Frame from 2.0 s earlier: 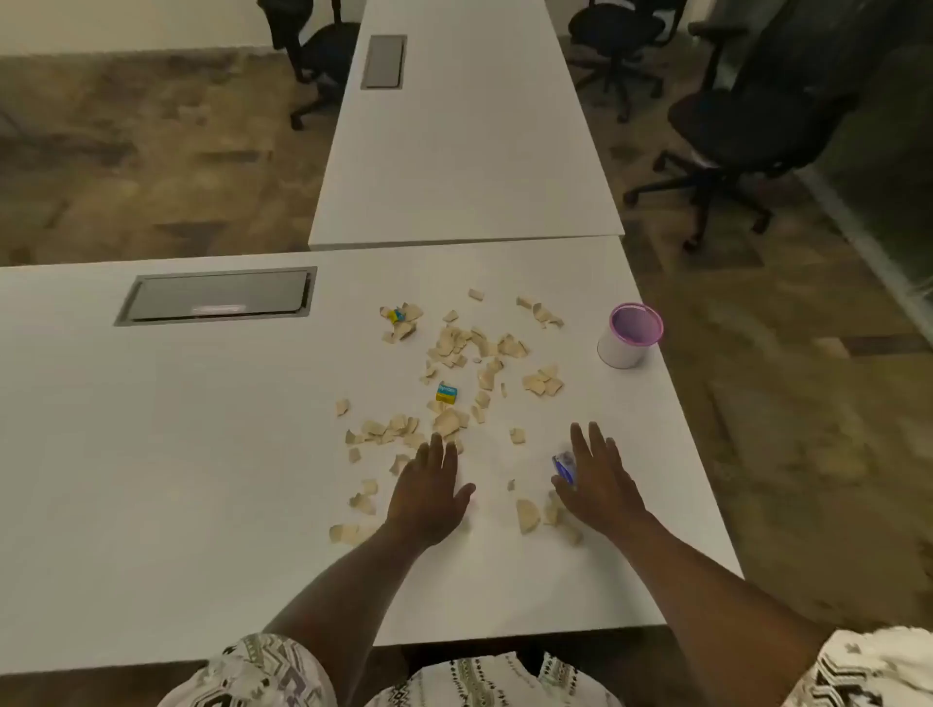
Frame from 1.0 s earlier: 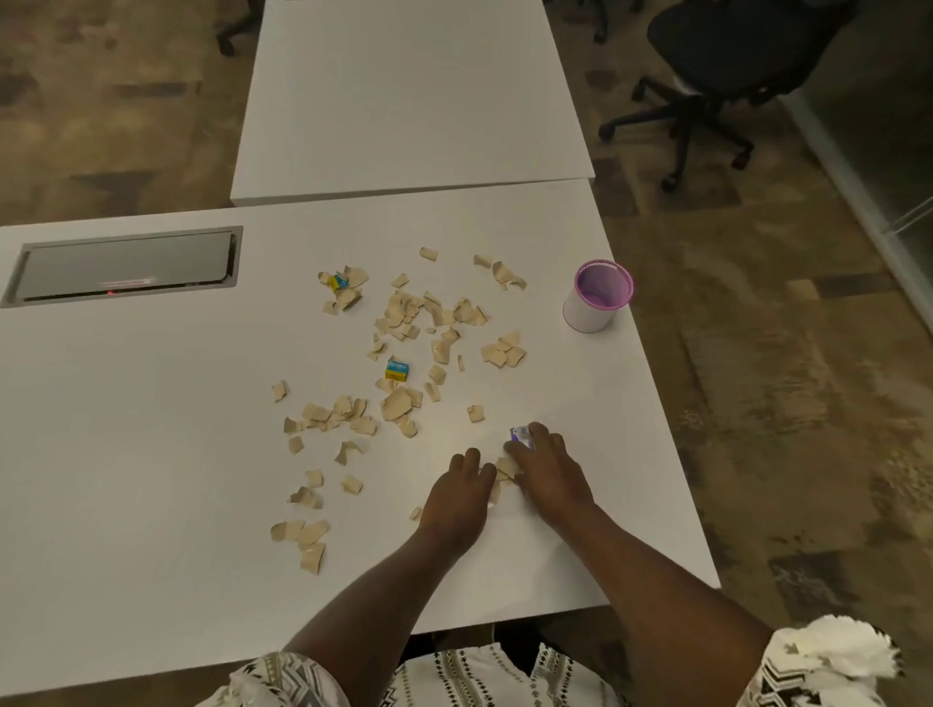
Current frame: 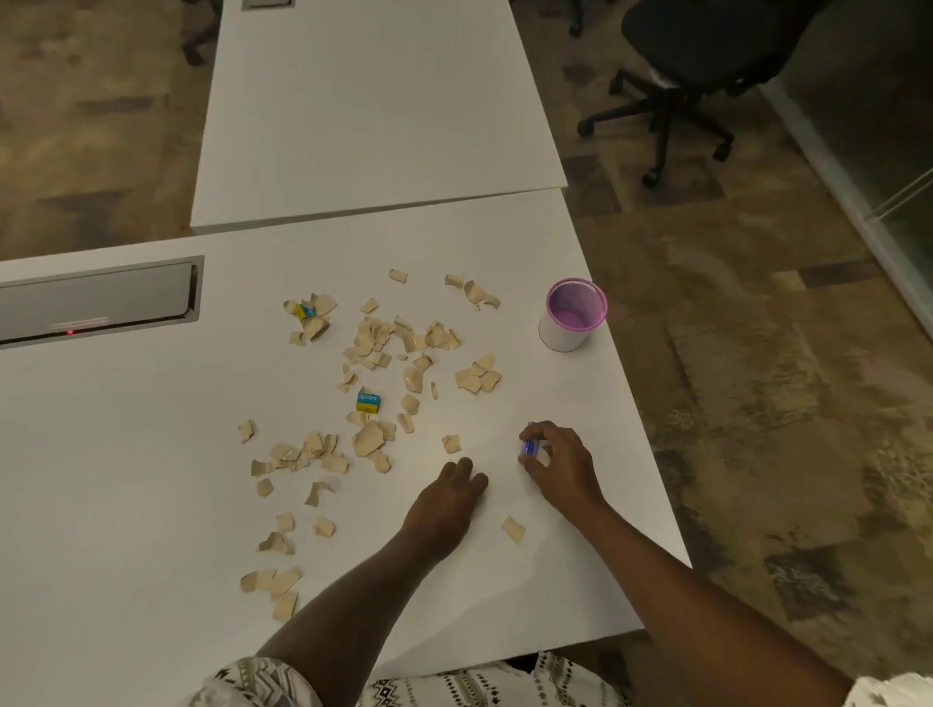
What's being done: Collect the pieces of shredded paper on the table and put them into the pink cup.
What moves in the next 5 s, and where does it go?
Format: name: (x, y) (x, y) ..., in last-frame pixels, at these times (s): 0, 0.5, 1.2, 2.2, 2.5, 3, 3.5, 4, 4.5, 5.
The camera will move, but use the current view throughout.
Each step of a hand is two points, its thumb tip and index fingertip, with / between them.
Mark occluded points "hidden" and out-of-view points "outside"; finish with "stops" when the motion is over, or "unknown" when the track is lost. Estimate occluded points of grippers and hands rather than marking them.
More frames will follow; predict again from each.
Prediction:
blue and white paper scrap: (529, 448) (551, 386) hidden hidden hidden hidden hidden hidden hidden hidden
bunch of beige paper scraps: (487, 462) (487, 425) (578, 295) (566, 316) (566, 316) hidden hidden hidden hidden hidden
bunch of beige paper scraps: (274, 582) (274, 582) (274, 582) (274, 582) (274, 582) (285, 563) (307, 571) (319, 540) (332, 516) (332, 525)
small bunch of beige paper scraps: hidden (474, 487) (474, 487) (474, 487) (474, 487) (449, 490) (414, 511) (373, 504) (367, 515) (385, 518)
left hand: (475, 495)/(483, 479) (469, 426)/(492, 419) (563, 293)/(566, 289) (514, 375)/(515, 373) (417, 488)/(401, 463) (319, 577)/(249, 571) (338, 632)/(272, 595) (324, 565)/(288, 507) (319, 567)/(329, 531) (316, 525)/(325, 529)
right hand: (522, 456)/(525, 437) (544, 395)/(549, 376) (581, 294)/(574, 286) (543, 436)/(545, 427) (511, 503)/(535, 475) (445, 511)/(453, 477) (420, 538)/(436, 508) (369, 533)/(372, 477) (371, 545)/(364, 522) (399, 513)/(381, 518)

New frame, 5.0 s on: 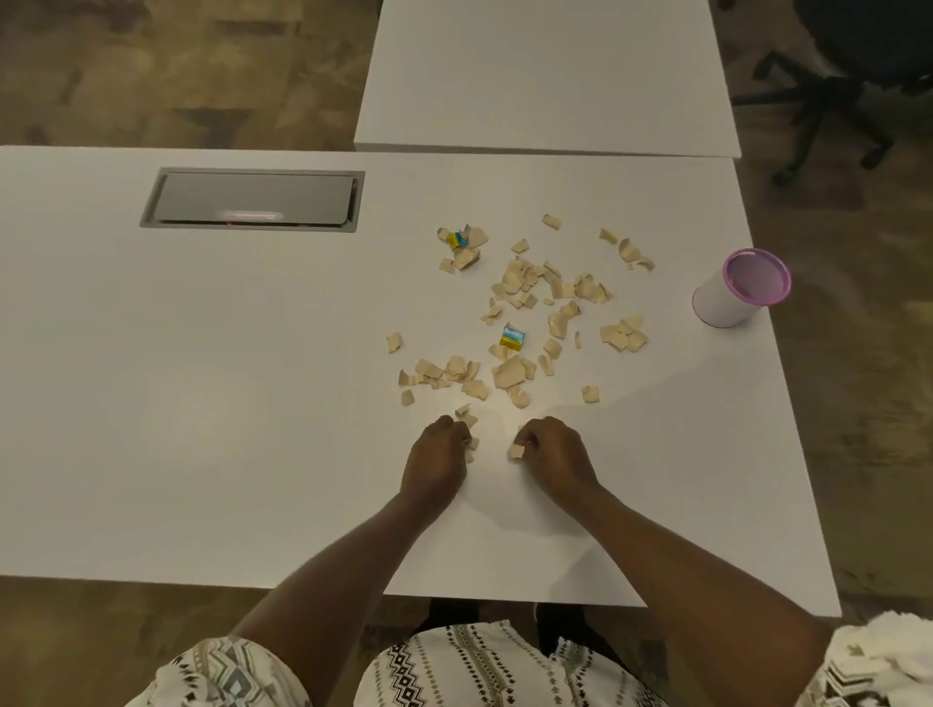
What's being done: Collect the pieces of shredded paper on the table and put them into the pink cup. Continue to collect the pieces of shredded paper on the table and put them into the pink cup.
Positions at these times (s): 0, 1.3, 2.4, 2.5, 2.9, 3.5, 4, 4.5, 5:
bunch of beige paper scraps: (469, 445) (739, 269) hidden hidden hidden hidden hidden hidden hidden
small bunch of beige paper scraps: (516, 450) (748, 277) hidden hidden hidden hidden hidden hidden hidden
bunch of beige paper scraps: (445, 373) (445, 373) (445, 373) (445, 373) (445, 373) (445, 373) (462, 372) (483, 365) (496, 361)
bunch of beige paper scraps: (512, 375) (512, 375) (512, 375) (512, 375) (512, 375) (512, 375) (504, 363) (511, 371) (535, 367)
left hand: (459, 441)/(465, 446) (713, 271)/(719, 274) (739, 223)/(730, 253) (703, 242)/(692, 271) (553, 374)/(539, 359) (496, 486)/(475, 425) (473, 403)/(448, 360) (482, 402)/(483, 375) (478, 371)/(491, 373)
right hand: (538, 447)/(520, 448) (763, 279)/(762, 276) (760, 272)/(748, 271) (724, 292)/(714, 288) (624, 374)/(630, 369) (544, 390)/(542, 376) (514, 390)/(491, 357) (521, 378)/(511, 369) (554, 368)/(546, 369)

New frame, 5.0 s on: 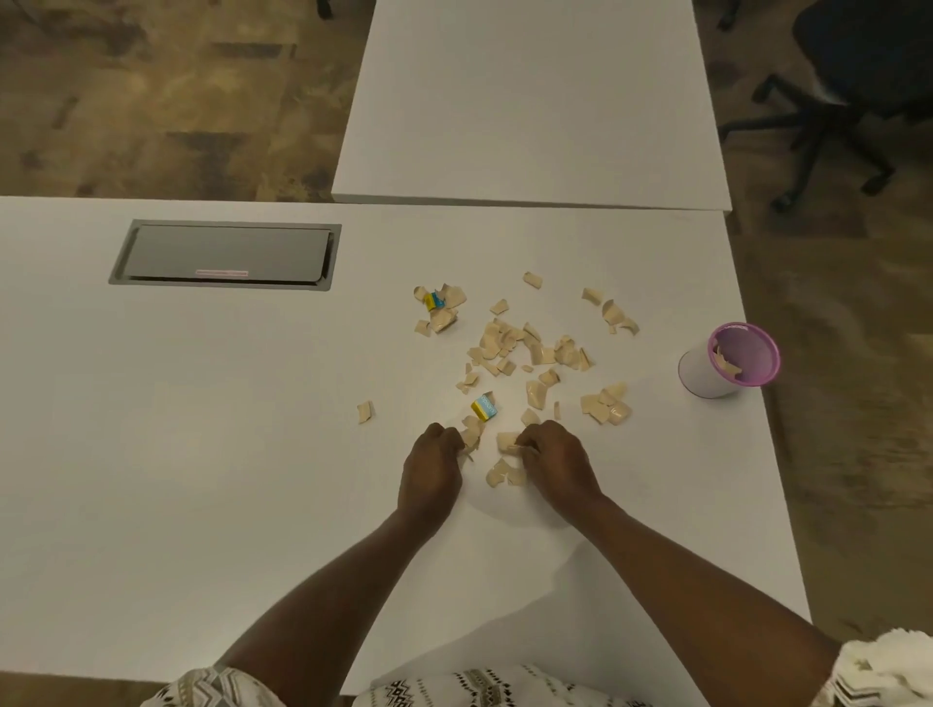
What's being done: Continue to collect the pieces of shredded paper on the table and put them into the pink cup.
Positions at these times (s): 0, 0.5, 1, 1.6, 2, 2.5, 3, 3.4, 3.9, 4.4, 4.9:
bunch of beige paper scraps: (468, 439) (578, 394) (754, 341) (757, 363) hidden hidden hidden hidden hidden hidden hidden
bunch of beige paper scraps: (510, 443) (627, 392) (760, 351) (764, 363) hidden hidden hidden hidden hidden hidden hidden
bunch of beige paper scraps: (606, 405) (606, 405) hidden hidden hidden (601, 401) (533, 397) (531, 389) (529, 418) (541, 433) (555, 444)
left hand: (449, 450)/(463, 452) (563, 384)/(570, 385) (722, 335)/(741, 330) (747, 313)/(749, 320) (664, 362)/(660, 364) (447, 490)/(393, 448) (463, 457)/(417, 404) (453, 445)/(409, 404) (485, 487)/(493, 439) (470, 458)/(475, 451) (461, 440)/(483, 423)
right hand: (529, 446)/(522, 447) (632, 395)/(631, 396) (778, 365)/(766, 356) (799, 353)/(785, 338) (678, 389)/(679, 375) (570, 438)/(601, 398) (526, 421)/(540, 363) (526, 407)/(537, 352) (529, 438)/(520, 422) (554, 439)/(545, 436) (570, 441)/(567, 437)

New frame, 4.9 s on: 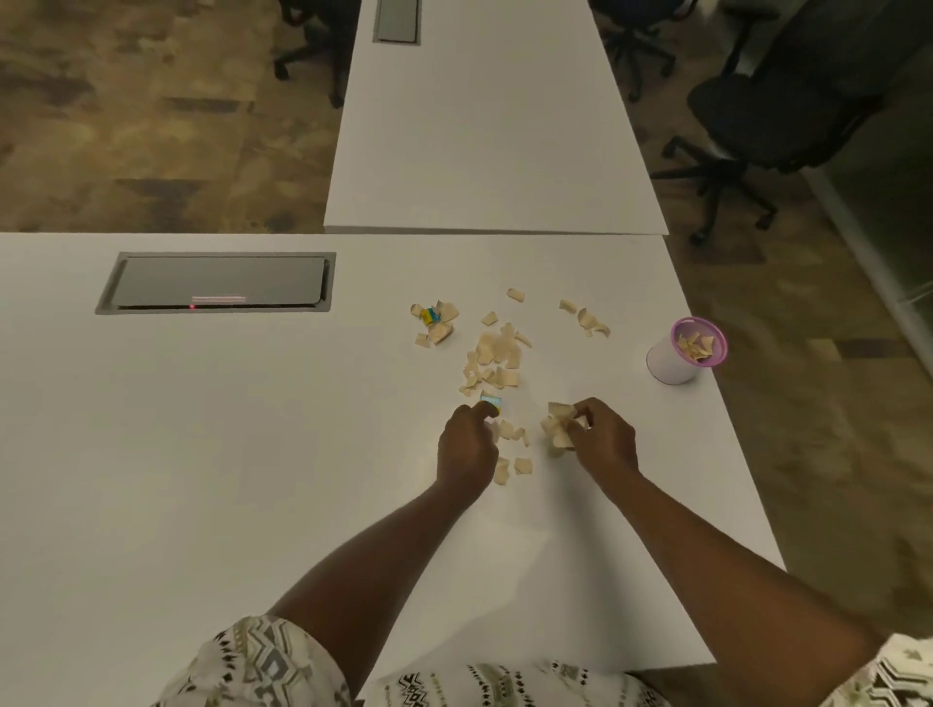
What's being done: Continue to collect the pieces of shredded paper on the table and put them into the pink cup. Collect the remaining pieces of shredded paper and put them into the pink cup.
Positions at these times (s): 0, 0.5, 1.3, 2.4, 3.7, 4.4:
bunch of beige paper scraps: (493, 426) (561, 397) (702, 326) (706, 342) hidden hidden
bunch of beige paper scraps: (560, 426) (617, 403) (715, 340) (715, 343) hidden hidden
blue-yellow scrap with beige paper bits: (490, 401) (490, 401) (490, 401) (490, 401) (483, 425) (493, 427)
small bunch of beige paper scraps: hidden (563, 434) (563, 434) (563, 434) (514, 418) (529, 418)
left hand: (478, 429)/(494, 414) (549, 401)/(558, 396) (697, 327)/(692, 324) (543, 452)/(532, 447) (501, 465)/(492, 418) (481, 434)/(489, 430)
right hand: (573, 422)/(570, 419) (622, 399)/(621, 394) (723, 340)/(720, 336) (591, 433)/(587, 431) (519, 455)/(505, 411) (549, 422)/(535, 418)

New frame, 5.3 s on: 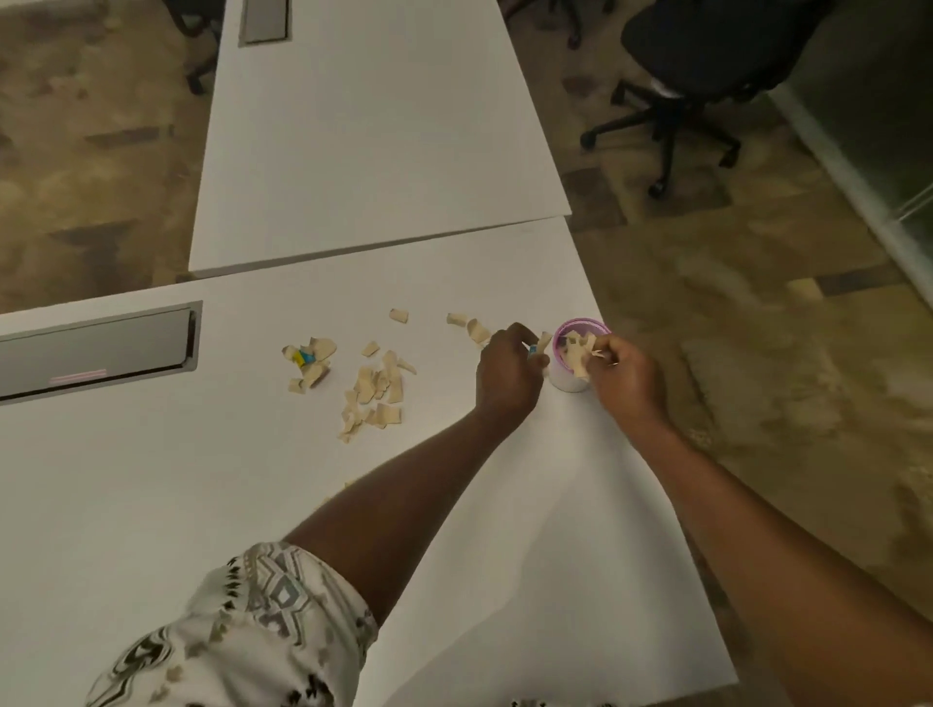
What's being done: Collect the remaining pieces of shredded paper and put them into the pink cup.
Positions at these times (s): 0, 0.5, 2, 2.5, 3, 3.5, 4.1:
blue-yellow scrap with beige paper bits: (535, 350) (579, 338) (563, 344) stops
small bunch of beige paper scraps: (580, 354) (598, 346) (577, 351) hidden hidden hidden hidden
bunch of beige paper scraps: (364, 414) (364, 414) (364, 414) (361, 406) (368, 406) (361, 403) (384, 430)
bunch of beige paper scraps: (379, 382) (379, 382) (379, 382) (381, 382) (383, 378) (379, 387) (399, 418)
left hand: (541, 353)/(534, 347) (584, 333)/(571, 324) (357, 560)/(350, 551) (357, 438)/(348, 418) (346, 395)/(312, 366) (353, 433)/(351, 395) (357, 449)/(367, 436)
right hand: (595, 358)/(589, 358) (606, 344)/(602, 334) (383, 553)/(381, 543) (391, 415)/(387, 389) (439, 367)/(450, 330) (392, 410)/(369, 379) (412, 422)/(406, 423)

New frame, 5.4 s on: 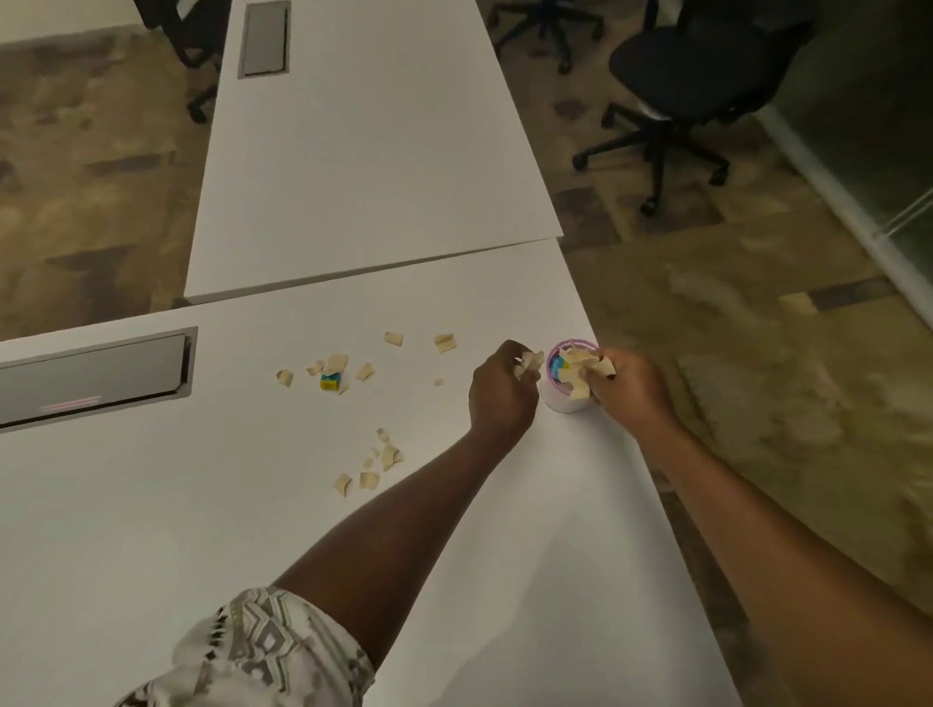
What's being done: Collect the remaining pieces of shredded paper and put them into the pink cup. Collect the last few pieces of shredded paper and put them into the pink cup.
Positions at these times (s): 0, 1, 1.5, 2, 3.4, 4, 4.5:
bunch of beige paper scraps: (528, 364) (572, 370) (567, 361) (564, 364) (558, 375) stops
left hand: (535, 362)/(532, 364) (580, 391)/(565, 364) (573, 417)/(569, 381) (570, 419)/(559, 384) (506, 399)/(500, 357) (488, 386)/(500, 377) (510, 344)/(525, 341)
right hand: (586, 372)/(587, 364) (590, 381)/(589, 348) (571, 415)/(566, 363) (563, 414)/(553, 374) (570, 375)/(557, 343) (585, 335)/(578, 338) (584, 340)/(574, 340)

